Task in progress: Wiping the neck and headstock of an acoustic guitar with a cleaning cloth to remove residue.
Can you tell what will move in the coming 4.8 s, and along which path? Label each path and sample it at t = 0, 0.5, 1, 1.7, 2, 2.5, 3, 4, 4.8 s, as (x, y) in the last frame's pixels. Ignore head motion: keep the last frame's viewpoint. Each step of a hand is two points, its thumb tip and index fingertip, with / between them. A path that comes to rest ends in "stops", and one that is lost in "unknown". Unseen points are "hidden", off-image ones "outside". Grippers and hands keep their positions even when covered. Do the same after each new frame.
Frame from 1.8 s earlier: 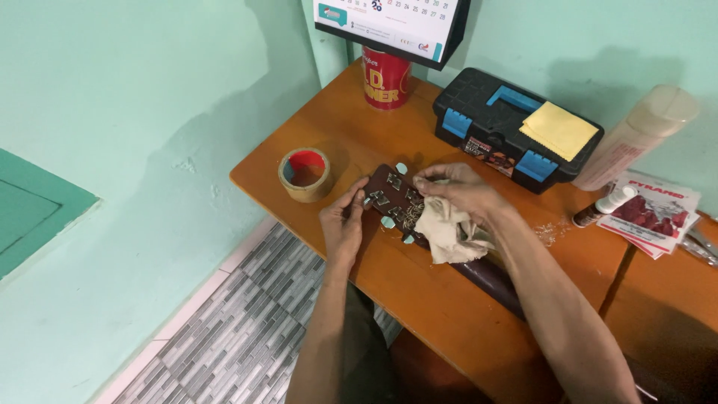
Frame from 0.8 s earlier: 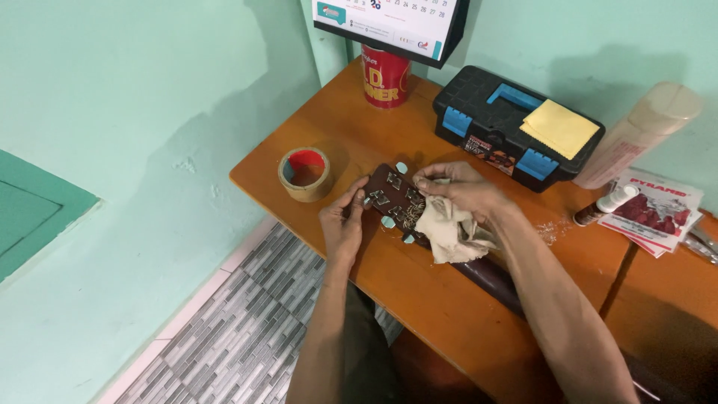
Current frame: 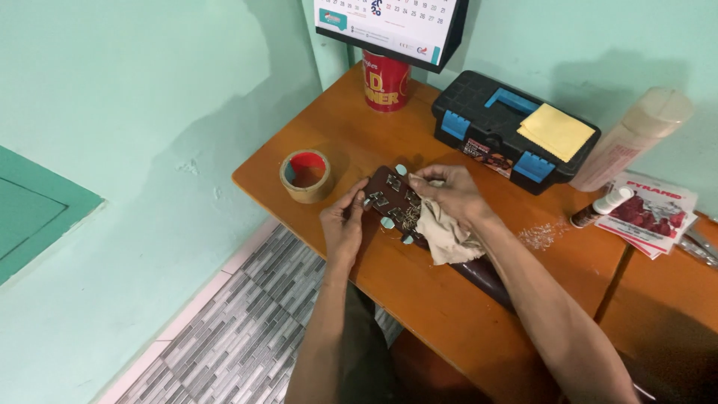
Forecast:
cream cleaning cloth: (447, 233) (446, 202) (434, 204) (438, 209) (431, 209) (435, 209) (438, 208) (428, 208) (423, 198)
dark brown acoustic guitar: (473, 272) (466, 264) (467, 263) (466, 263) (463, 262) (465, 263) (467, 262) (463, 263) (447, 260)
right hand: (408, 185)/(413, 180) (456, 138)/(453, 143) (405, 174)/(404, 148) (394, 177)/(395, 170) (388, 162)/(399, 176) (389, 164)/(402, 178) (395, 168)/(400, 174) (394, 145)/(398, 155) (354, 202)/(355, 211)

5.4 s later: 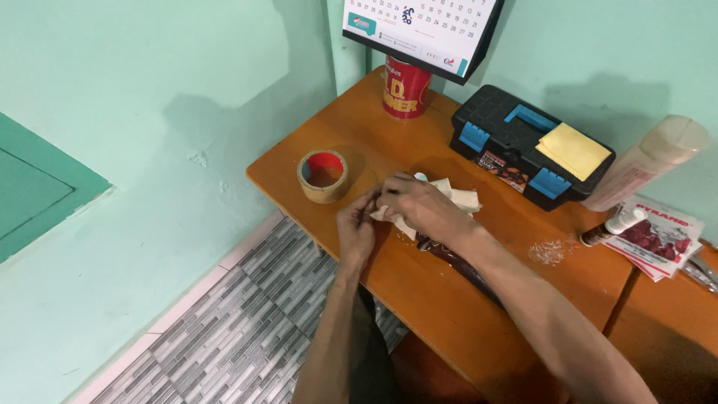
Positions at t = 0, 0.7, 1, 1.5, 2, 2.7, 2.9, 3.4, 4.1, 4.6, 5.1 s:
cream cleaning cloth: (442, 198) (442, 197) (442, 204) (446, 199) (445, 196) (447, 199) (447, 197) (439, 206) (460, 228) (459, 240) (458, 243)
dark brown acoustic guitar: (467, 269) (465, 268) (460, 270) (458, 269) (465, 269) (465, 276) (464, 276) (470, 275) (494, 277) (486, 282) (490, 283)
left hand: (372, 208)/(386, 184) (375, 207)/(386, 186) (374, 207)/(389, 187) (372, 209)/(389, 194) (371, 209)/(384, 186) (371, 210)/(390, 192) (370, 213)/(390, 198) (369, 210)/(385, 187) stops
right hand: (382, 214)/(387, 213) (387, 203)/(386, 209) (389, 205)/(379, 184) (376, 211)/(383, 211) (384, 215)/(389, 207) (375, 218)/(384, 209) (372, 220)/(382, 214) (392, 200)/(390, 200) (398, 244)/(399, 230) (402, 232)/(400, 229) (391, 222)/(398, 229)

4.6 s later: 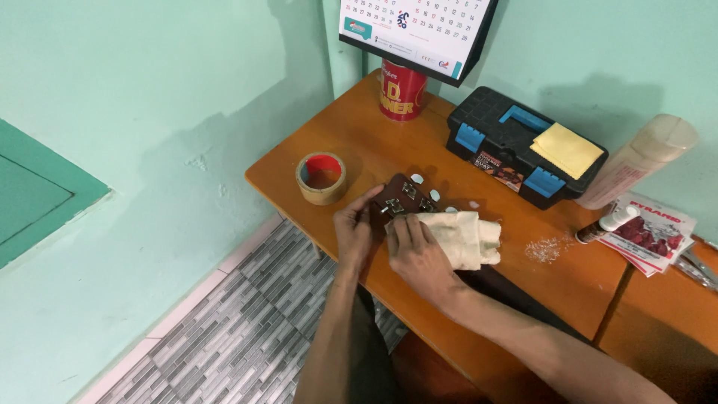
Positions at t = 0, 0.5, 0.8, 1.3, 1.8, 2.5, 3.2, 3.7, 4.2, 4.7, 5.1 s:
cream cleaning cloth: (458, 238) (457, 241) (458, 237) (459, 238) (461, 246) (462, 243) (457, 241) (484, 228) (464, 264) (409, 288) (440, 269)
dark brown acoustic guitar: (485, 279) (489, 280) (484, 279) (494, 280) (495, 283) (495, 281) (496, 284) (511, 300) outside outside outside
left hand: (366, 208)/(383, 186) (368, 207)/(383, 187) (367, 207)/(383, 187) (367, 209)/(381, 185) (371, 209)/(387, 189) (369, 210)/(384, 186) (371, 213)/(386, 188) (370, 209)/(378, 186) (481, 295)/(455, 237) (402, 262)/(386, 287) (423, 245)/(409, 250)
right hand: (401, 231)/(399, 228) (390, 222)/(397, 228) (400, 233)/(400, 228) (399, 242)/(401, 229) (401, 227)/(398, 233) (402, 227)/(404, 236) (401, 232)/(395, 234) (512, 202)/(506, 196) (467, 230)/(469, 221) (490, 247)/(487, 238) (484, 254)/(479, 244)

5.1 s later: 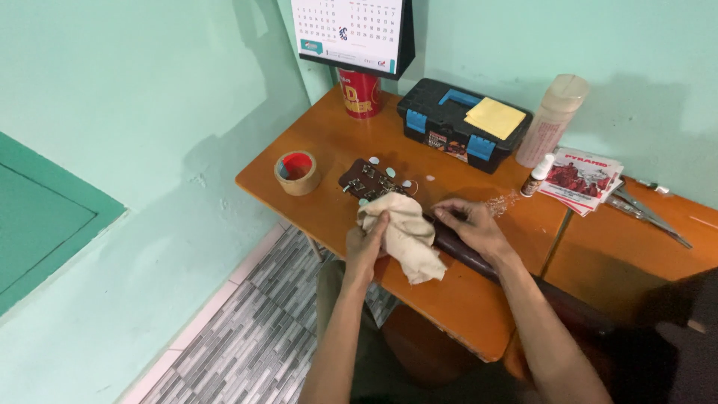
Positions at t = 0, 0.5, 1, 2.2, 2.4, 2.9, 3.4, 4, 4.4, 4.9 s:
cream cleaning cloth: (406, 236) (404, 236) (407, 238) (413, 240) (415, 244) (412, 242) (409, 252) (319, 188) (340, 180) (341, 184)
dark brown acoustic guitar: (464, 252) (471, 251) (472, 248) (477, 255) (476, 255) (468, 252) (463, 250) (460, 242) (467, 238) (471, 234)
left hand: (385, 215)/(380, 225) (390, 213)/(388, 219) (401, 214)/(389, 217) (374, 208)/(383, 231) (401, 213)/(393, 216) (377, 207)/(386, 232) (390, 212)/(385, 233) (297, 167)/(295, 173) (310, 143)/(328, 162) (360, 174)/(355, 161)

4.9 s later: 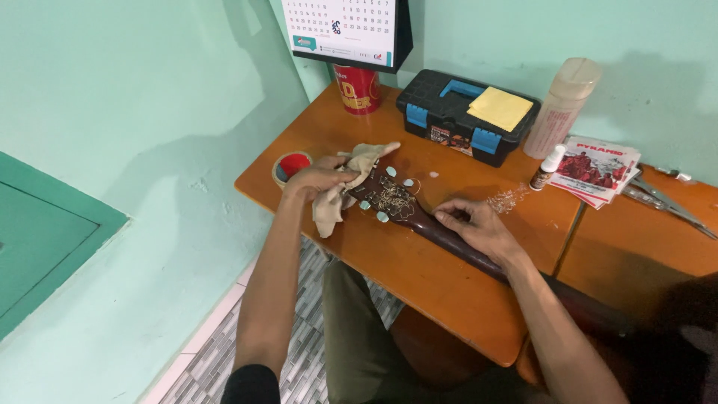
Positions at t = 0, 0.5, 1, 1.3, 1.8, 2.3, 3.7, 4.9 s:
cream cleaning cloth: (341, 185) (349, 182) (338, 196) (339, 192) (342, 191) (342, 187) (343, 196) (336, 201)
left hand: (359, 174)/(354, 161) (364, 161)/(352, 174) (352, 182)/(355, 169) (346, 172)/(341, 180) (359, 173)/(357, 174) (353, 158)/(355, 172) (351, 182)/(352, 173) (346, 180)/(341, 179)
right hand: (434, 214)/(433, 212) (432, 216)/(432, 212) (423, 250)/(419, 212) (427, 248)/(420, 213) stops

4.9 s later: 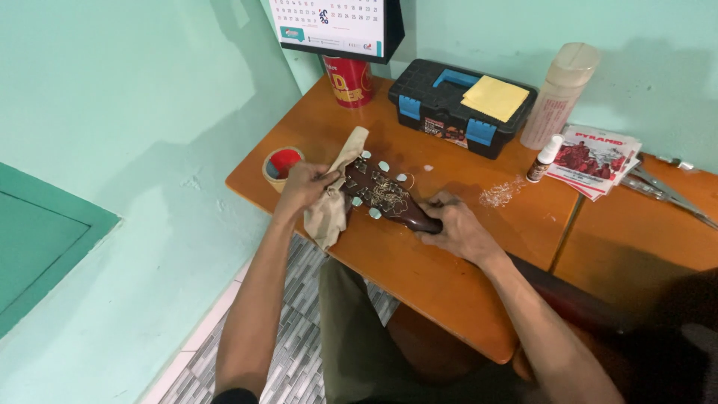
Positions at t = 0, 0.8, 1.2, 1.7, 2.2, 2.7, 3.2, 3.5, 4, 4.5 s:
cream cleaning cloth: (330, 196) (332, 195) (339, 182) (336, 192) (336, 187) (327, 196) (327, 204) stops
left hand: (339, 175)/(335, 174) (337, 181)/(336, 182) (360, 151)/(354, 151) (346, 169)/(346, 170) (346, 163)/(347, 167) (321, 150)/(324, 165) (344, 178)/(340, 158) (349, 167)/(343, 168) (341, 176)/(341, 164) (351, 163)/(338, 163)

